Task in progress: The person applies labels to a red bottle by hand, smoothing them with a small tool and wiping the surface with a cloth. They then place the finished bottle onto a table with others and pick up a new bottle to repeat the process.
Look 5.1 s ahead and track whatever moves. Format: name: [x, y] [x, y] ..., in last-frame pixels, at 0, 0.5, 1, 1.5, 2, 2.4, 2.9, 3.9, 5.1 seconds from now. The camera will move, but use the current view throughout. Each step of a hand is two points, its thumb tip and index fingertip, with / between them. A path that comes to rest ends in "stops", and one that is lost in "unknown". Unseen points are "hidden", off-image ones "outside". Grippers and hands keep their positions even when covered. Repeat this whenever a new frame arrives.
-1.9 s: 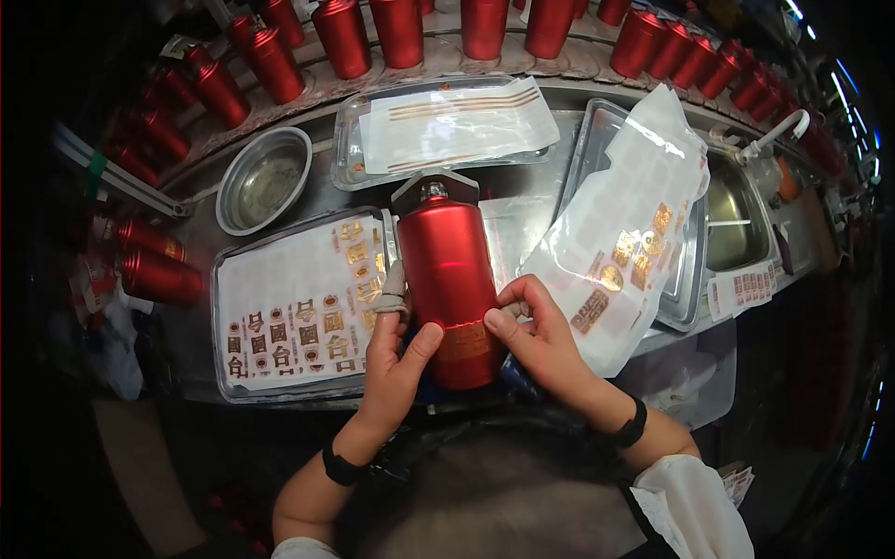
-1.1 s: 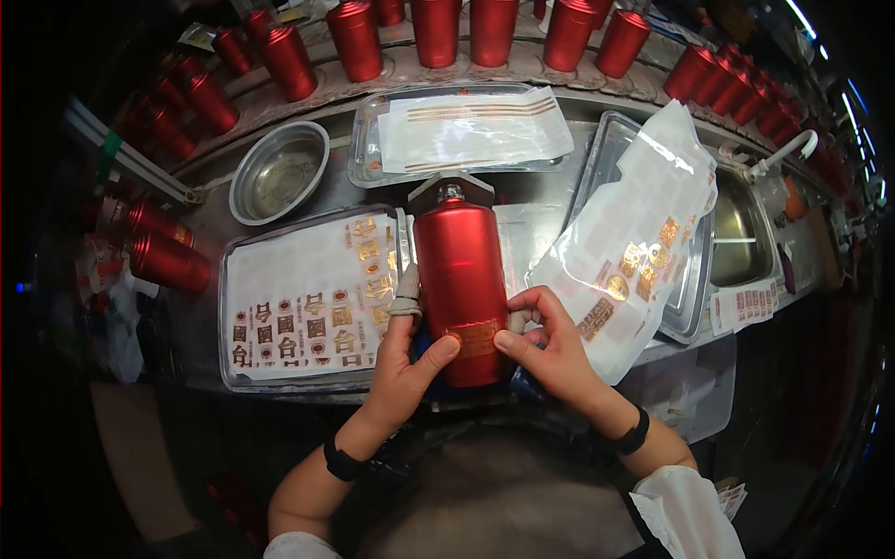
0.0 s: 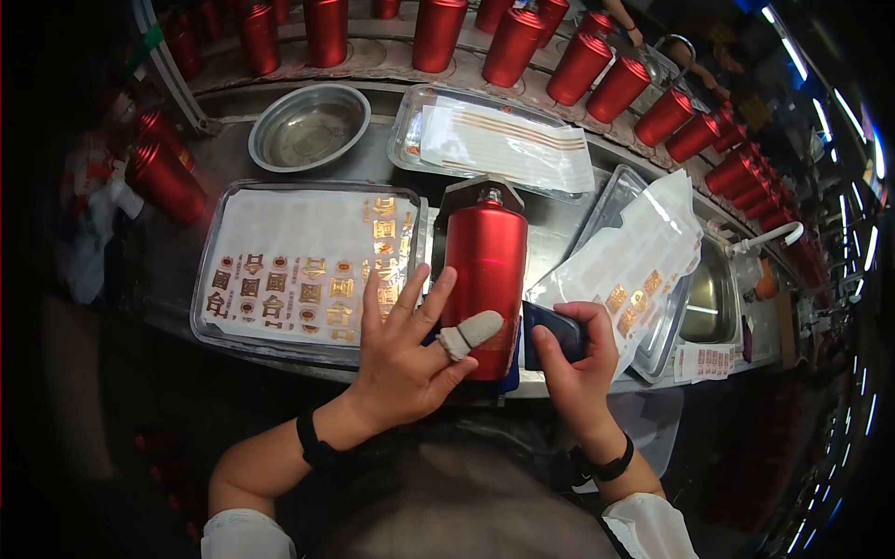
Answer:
small blue squeegee: [550, 335] [474, 338] [485, 353] [559, 322] [527, 357] [536, 359] [503, 387] [536, 341] hidden
left hand: [471, 362]/[485, 323] [425, 362]/[430, 319] [433, 377]/[435, 322] [484, 369]/[498, 294] [460, 370]/[495, 326] [444, 369]/[490, 342] [442, 390]/[463, 353] [475, 382]/[484, 324] [477, 321]/[453, 278]
right hand: [540, 329]/[560, 313] [480, 374]/[462, 355] [500, 382]/[487, 365] [556, 313]/[572, 306] [519, 367]/[529, 349] [523, 359]/[537, 350] [514, 411]/[506, 400] [537, 332]/[547, 321] [515, 334]/[522, 332]

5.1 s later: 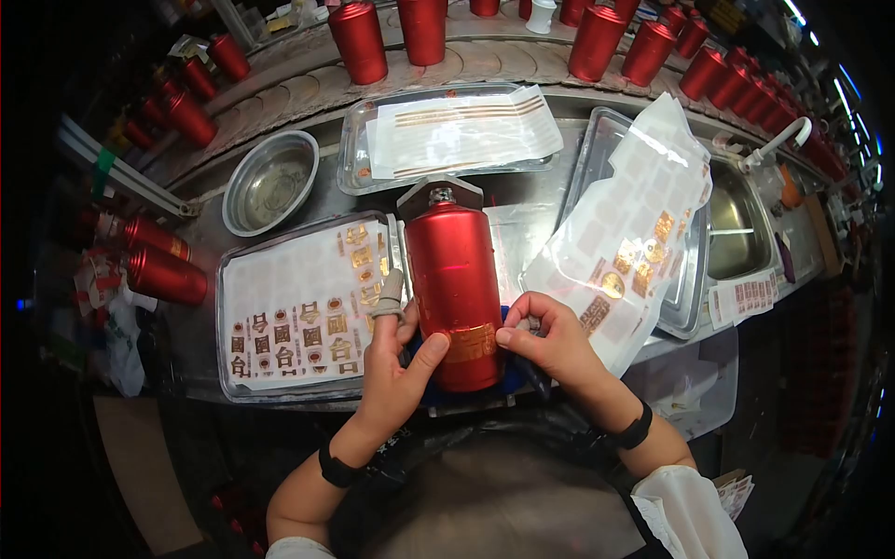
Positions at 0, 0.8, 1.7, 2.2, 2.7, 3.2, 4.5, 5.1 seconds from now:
left hand: [444, 335]/[420, 293] [441, 337]/[419, 291] [452, 334]/[424, 297] [473, 345]/[428, 310] [462, 344]/[426, 306] [457, 339]/[419, 285] [458, 337]/[423, 296] [460, 353]/[417, 289]
right hand: [496, 335]/[507, 330] [493, 338]/[506, 328] [508, 338]/[513, 343] [502, 341]/[509, 349] [504, 335]/[511, 344] [493, 329]/[506, 338] [478, 338]/[506, 323] [478, 341]/[506, 321]

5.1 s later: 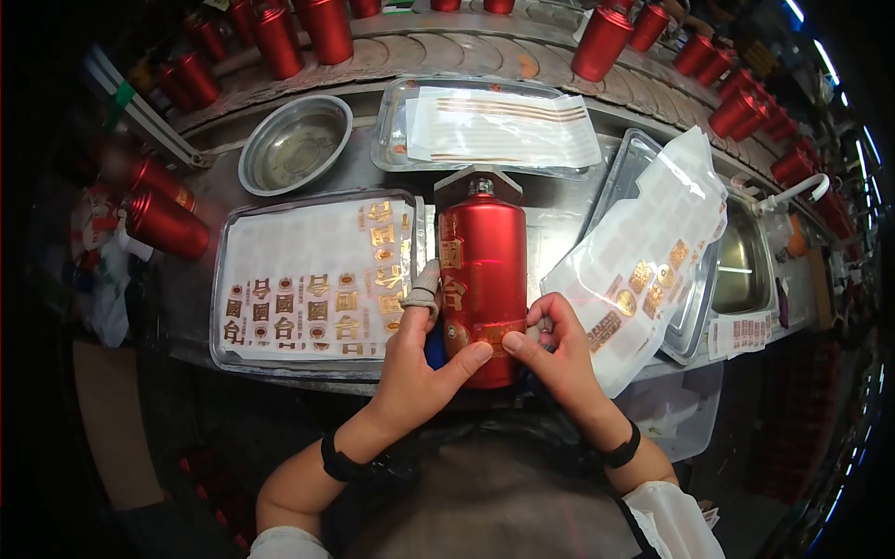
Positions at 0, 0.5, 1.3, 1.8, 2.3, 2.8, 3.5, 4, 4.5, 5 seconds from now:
left hand: [485, 349]/[446, 277] [489, 326]/[460, 283] [484, 336]/[462, 294] [491, 335]/[464, 284] unknown
right hand: [505, 339]/[532, 323] [512, 330]/[529, 327] [516, 338]/[532, 323] [515, 334]/[532, 324] [515, 329]/[533, 322] [510, 334]/[533, 324] [518, 331]/[533, 324] [528, 323]/[532, 324] [507, 329]/[533, 322] [512, 333]/[532, 327]

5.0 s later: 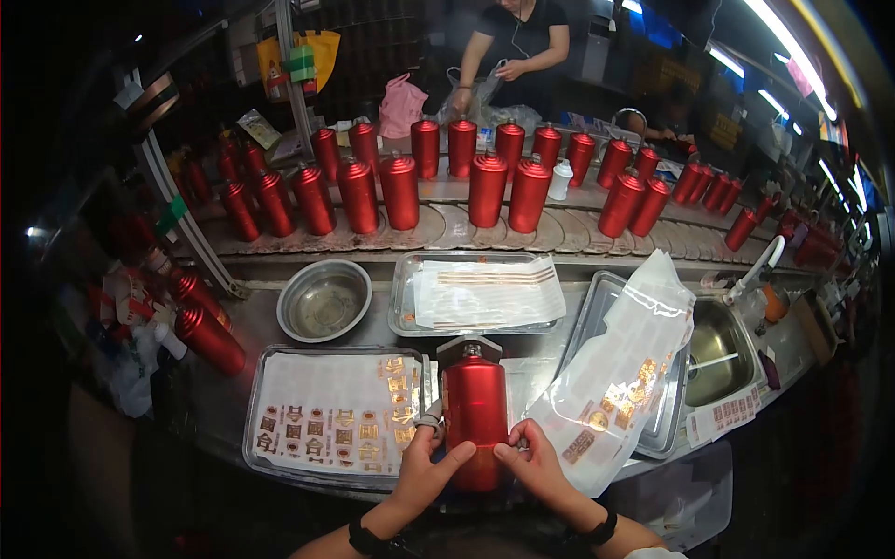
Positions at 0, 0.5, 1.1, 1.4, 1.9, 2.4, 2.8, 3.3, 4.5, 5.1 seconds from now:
small blue squeegee: hidden hidden [542, 448] [492, 458] [526, 465] [528, 461] [529, 461] [526, 461] [483, 480] [533, 443]
left hand: [471, 446]/[451, 408] [470, 459]/[443, 412] [461, 461]/[442, 417] [460, 460]/[439, 415] [459, 462]/[437, 415] [465, 487]/[457, 446] [468, 485]/[459, 443] [481, 484]/[479, 444] [470, 497]/[443, 439] [479, 486]/[454, 430]
right hand: [495, 448]/[511, 445] [499, 452]/[510, 443] [538, 440]/[545, 425] [486, 458]/[496, 440] [520, 455]/[530, 445] [527, 449]/[533, 440] [526, 451]/[533, 441] [525, 449]/[531, 440] [497, 494]/[485, 489] [530, 433]/[538, 425]

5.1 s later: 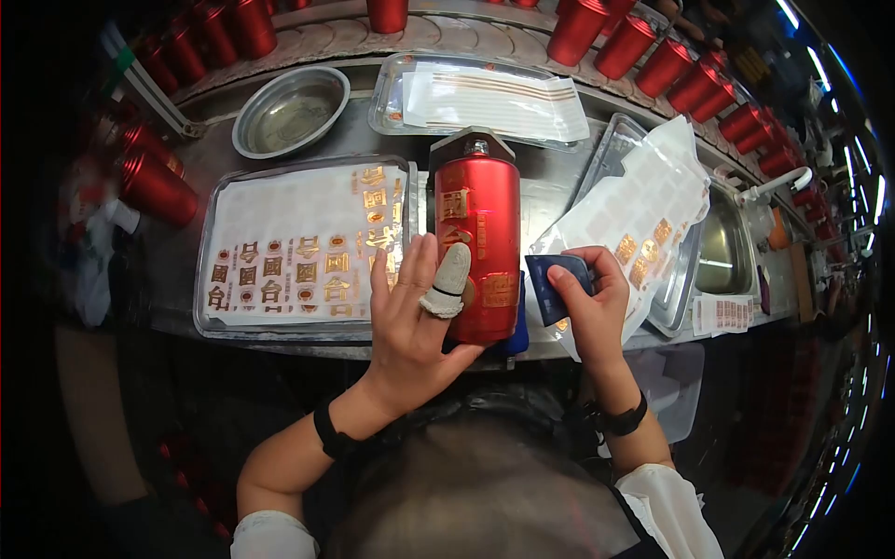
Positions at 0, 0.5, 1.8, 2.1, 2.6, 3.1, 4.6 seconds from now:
small blue squeegee: [555, 284] [526, 304] [512, 310] [563, 290] [502, 329] [533, 309] [520, 320]
left hand: [482, 338]/[459, 249] [481, 338]/[453, 244] [457, 343]/[460, 272] [466, 340]/[489, 277] [445, 337]/[454, 273] [451, 339]/[458, 272] [459, 329]/[442, 243]
right hand: [553, 268]/[562, 259] [534, 292]/[548, 280] [520, 316]/[525, 311] [552, 296]/[569, 283] [507, 342]/[507, 331] [534, 325]/[533, 305] [523, 334]/[527, 318]

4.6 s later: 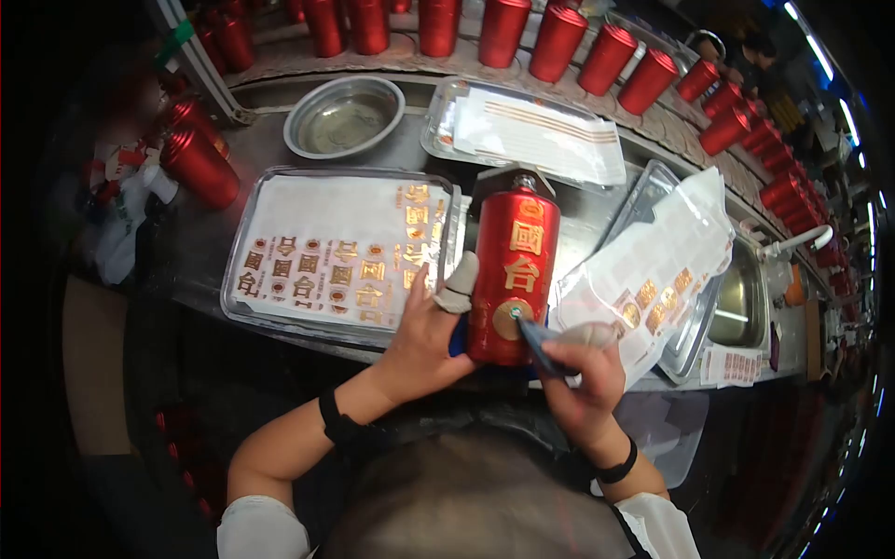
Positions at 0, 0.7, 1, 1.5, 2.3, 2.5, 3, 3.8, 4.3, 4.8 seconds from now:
small blue squeegee: [543, 348] [563, 325] [542, 339] [650, 198] [618, 165] [612, 151] [697, 300] hidden hidden hidden
thin gold decal strip: hidden hidden hidden hidden [553, 129] [567, 112] [613, 212] [527, 387] [514, 359] [519, 360]
left hand: [483, 350]/[481, 268] [499, 350]/[525, 270] [493, 344]/[535, 282] [496, 333]/[484, 213] [449, 259]/[433, 165] [440, 136]/[431, 105] [540, 190]/[548, 141] [508, 390]/[527, 332] [470, 351]/[463, 297] [497, 355]/[470, 286]
right hand: [543, 362]/[550, 347] [556, 333]/[566, 320] [551, 362]/[550, 338] [638, 150]/[641, 165] [617, 131]/[622, 134] [595, 110]/[602, 113] [685, 223]/[679, 235] [539, 393]/[540, 392] [550, 366]/[552, 367] [550, 364]/[552, 367]

